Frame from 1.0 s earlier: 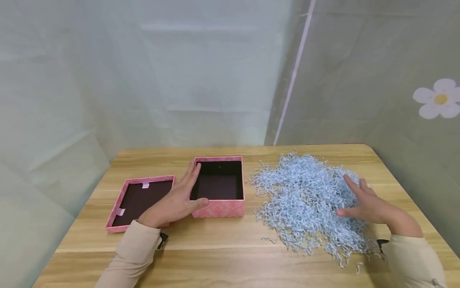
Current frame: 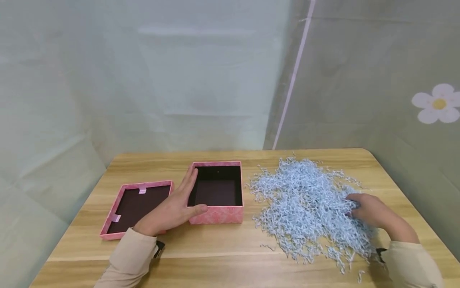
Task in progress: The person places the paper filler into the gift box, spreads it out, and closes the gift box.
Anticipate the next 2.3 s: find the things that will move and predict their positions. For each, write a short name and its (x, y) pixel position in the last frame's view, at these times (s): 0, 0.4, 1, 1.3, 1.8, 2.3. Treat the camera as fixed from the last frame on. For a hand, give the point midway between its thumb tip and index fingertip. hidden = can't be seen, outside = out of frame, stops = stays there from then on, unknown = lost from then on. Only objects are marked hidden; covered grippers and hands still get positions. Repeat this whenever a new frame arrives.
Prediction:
clump of blue shredded paper: (349, 218) (350, 214) (345, 190) (348, 174) (347, 139) (345, 122)
right hand: (342, 206) (349, 197) (356, 175) (362, 161) (364, 128) (362, 110)

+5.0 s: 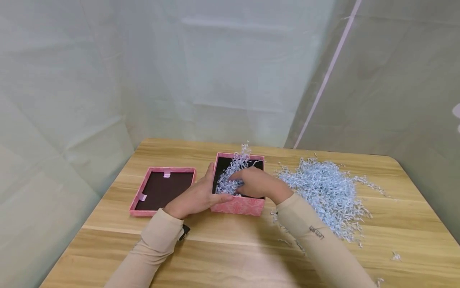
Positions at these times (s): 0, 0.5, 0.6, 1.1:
clump of blue shredded paper: (231, 176) (225, 183) (227, 183) (237, 184)
right hand: (224, 186) (221, 188) (223, 186) (229, 167)

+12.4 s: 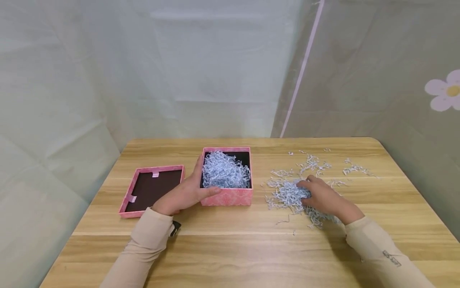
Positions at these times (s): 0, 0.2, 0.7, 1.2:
clump of blue shredded paper: (296, 198) (298, 197) (291, 170) (275, 133)
right hand: (291, 194) (292, 192) (288, 163) (276, 129)

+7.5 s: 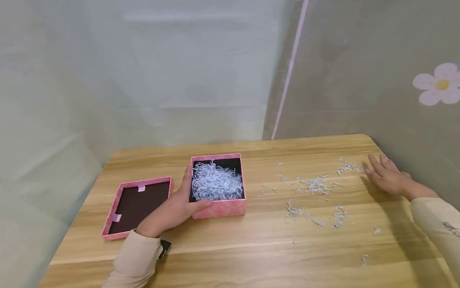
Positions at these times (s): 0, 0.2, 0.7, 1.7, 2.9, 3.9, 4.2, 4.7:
loose blue paper scraps: (318, 192) (318, 192) (320, 190) (312, 196) (312, 195) (306, 193) (306, 190) (301, 190)

